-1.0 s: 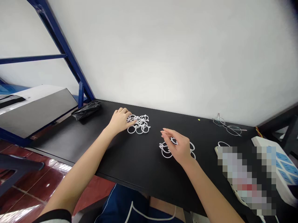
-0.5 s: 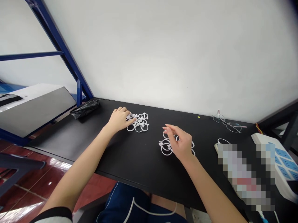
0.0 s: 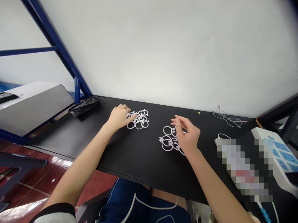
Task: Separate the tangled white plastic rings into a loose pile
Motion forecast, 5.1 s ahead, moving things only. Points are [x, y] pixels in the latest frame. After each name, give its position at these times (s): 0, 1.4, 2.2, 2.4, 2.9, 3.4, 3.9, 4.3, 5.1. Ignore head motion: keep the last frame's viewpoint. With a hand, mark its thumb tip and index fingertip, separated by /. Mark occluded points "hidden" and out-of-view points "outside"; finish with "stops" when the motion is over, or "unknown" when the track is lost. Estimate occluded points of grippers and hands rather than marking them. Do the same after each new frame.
white plastic ring: hidden [162, 139] [162, 137] [162, 134] [164, 130] [165, 127] [167, 122] [170, 117] [160, 131]
white plastic ring: hidden hidden hidden [162, 144] [162, 135] [158, 130] [148, 125] [159, 141] [159, 139]
left hand: [136, 116]/[131, 113] [145, 120]/[141, 125] [146, 120]/[141, 125] [147, 122]/[142, 127] [159, 138]/[160, 127] [159, 133]/[156, 136] [148, 120]/[140, 129] [162, 147]/[161, 150] [160, 137]/[161, 134]
right hand: [177, 120]/[174, 117] [160, 138]/[162, 141] [162, 133]/[164, 137] [164, 129]/[165, 133] [167, 125]/[167, 127] [170, 123]/[170, 125] [172, 123]/[173, 124] [177, 119]/[178, 120] [164, 128]/[167, 132]

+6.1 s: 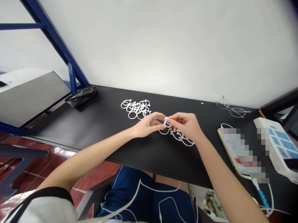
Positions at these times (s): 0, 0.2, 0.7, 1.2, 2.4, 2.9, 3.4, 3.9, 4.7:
white plastic ring: [165, 121] [165, 122] [165, 121] [149, 116] [133, 108] hidden hidden hidden hidden
left hand: [165, 127]/[167, 120] [166, 127]/[169, 122] [166, 127]/[168, 122] [152, 120]/[154, 115] [137, 112]/[139, 105] [144, 108]/[144, 107] [155, 119]/[156, 121] [156, 122]/[157, 124] [156, 122]/[157, 123]
right hand: [166, 121]/[166, 122] [166, 120]/[167, 123] [165, 120]/[167, 123] [173, 111]/[170, 113] [173, 112]/[171, 115] [181, 110]/[180, 110] [173, 117]/[172, 116] [176, 121]/[174, 120] [173, 118]/[172, 117]

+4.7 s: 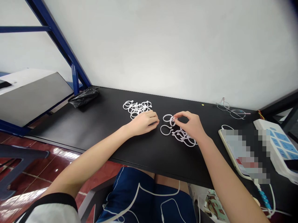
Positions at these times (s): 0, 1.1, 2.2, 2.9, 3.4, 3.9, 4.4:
white plastic ring: [173, 121] [166, 121] [163, 117] stops
left hand: [159, 122]/[159, 124] [164, 125]/[162, 128] [163, 122]/[159, 123] [163, 122]/[158, 124] [163, 123]/[161, 122] [164, 123]/[164, 115] [163, 123]/[164, 117]
right hand: [175, 119]/[174, 118] [170, 122]/[168, 119] [169, 123]/[170, 124] [166, 124]/[167, 120] [167, 121]/[168, 120] [169, 120]/[169, 119] [170, 120]/[168, 119]

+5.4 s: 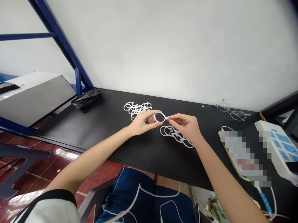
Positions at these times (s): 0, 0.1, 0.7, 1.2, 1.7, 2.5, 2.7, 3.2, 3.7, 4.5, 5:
white plastic ring: [165, 131] [165, 131] [165, 131] [165, 131] [165, 131] [165, 131] [164, 129] [163, 129] [162, 127] [164, 120] [162, 122]
white plastic ring: [160, 117] [159, 117] [138, 109] [138, 111] hidden hidden hidden hidden hidden hidden hidden
white plastic ring: hidden hidden [170, 131] [170, 131] [170, 131] [170, 131] [170, 131] [168, 129] [164, 129] stops
left hand: [162, 125]/[162, 116] [162, 124]/[162, 116] [144, 113]/[142, 106] [143, 116]/[142, 109] [151, 118]/[151, 114] [163, 138]/[163, 132] [162, 137]/[162, 131] [162, 134]/[160, 130] [165, 132]/[168, 124] [162, 126]/[161, 124] [164, 128]/[164, 119]
right hand: [168, 121]/[168, 119] [169, 121]/[168, 119] [170, 121]/[169, 120] [170, 120]/[169, 119] [170, 120]/[169, 120] [169, 127]/[168, 124] [170, 127]/[169, 124] [171, 124]/[170, 121] [168, 122]/[169, 119] stops

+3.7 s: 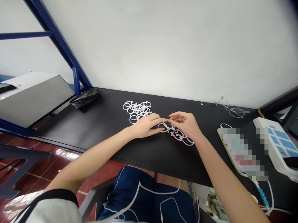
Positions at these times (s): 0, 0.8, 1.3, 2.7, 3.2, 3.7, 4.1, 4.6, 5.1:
white plastic ring: [162, 125] [163, 119] [161, 120] [159, 119] [158, 119] [158, 119] [159, 120] [159, 121] [156, 116]
left hand: [164, 130]/[167, 122] [162, 125]/[160, 123] [163, 126]/[163, 117] [160, 126]/[161, 115] [160, 125]/[160, 116] [161, 126]/[159, 117] [161, 127]/[159, 117] [161, 127]/[160, 119] [158, 122]/[156, 114]

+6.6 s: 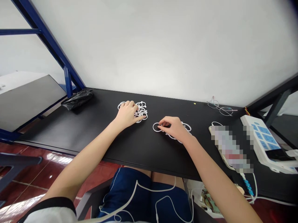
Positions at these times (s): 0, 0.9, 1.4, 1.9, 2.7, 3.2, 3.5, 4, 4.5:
white plastic ring: [157, 127] [158, 127] [158, 127] [155, 128] [152, 122] [152, 121] [152, 120] [152, 119] [147, 121]
left hand: [145, 117]/[138, 111] [152, 120]/[151, 119] [158, 134]/[155, 128] [157, 133]/[151, 131] [155, 126]/[154, 123] [155, 126]/[155, 121] [156, 126]/[156, 119] [157, 124]/[155, 118] [152, 122]/[150, 123]

